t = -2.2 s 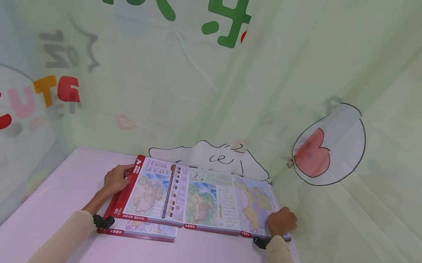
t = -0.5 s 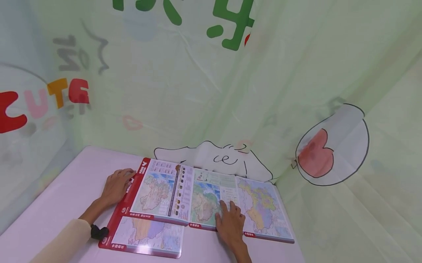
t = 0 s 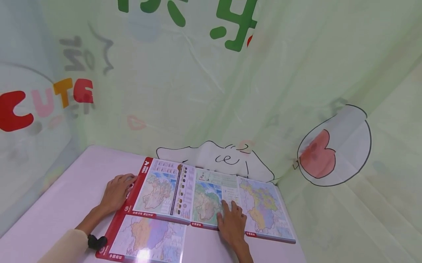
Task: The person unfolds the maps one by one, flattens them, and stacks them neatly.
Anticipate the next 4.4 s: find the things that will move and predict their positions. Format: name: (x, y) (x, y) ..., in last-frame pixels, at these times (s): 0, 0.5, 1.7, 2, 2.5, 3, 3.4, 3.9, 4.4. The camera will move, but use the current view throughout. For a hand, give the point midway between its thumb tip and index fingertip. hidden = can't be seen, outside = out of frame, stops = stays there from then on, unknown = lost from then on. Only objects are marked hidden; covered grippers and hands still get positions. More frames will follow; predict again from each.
red-edged folding China map: (146, 232) (146, 234) (148, 234) (149, 232) (150, 231) (158, 236) (161, 242) (170, 216) (181, 198)
left hand: (145, 184) (140, 190) (131, 216) (130, 209) (127, 212) (127, 224) (122, 233) (144, 200) (162, 184)
right hand: (230, 206) (225, 208) (195, 234) (197, 229) (200, 228) (210, 235) (211, 241) (217, 221) (223, 202)

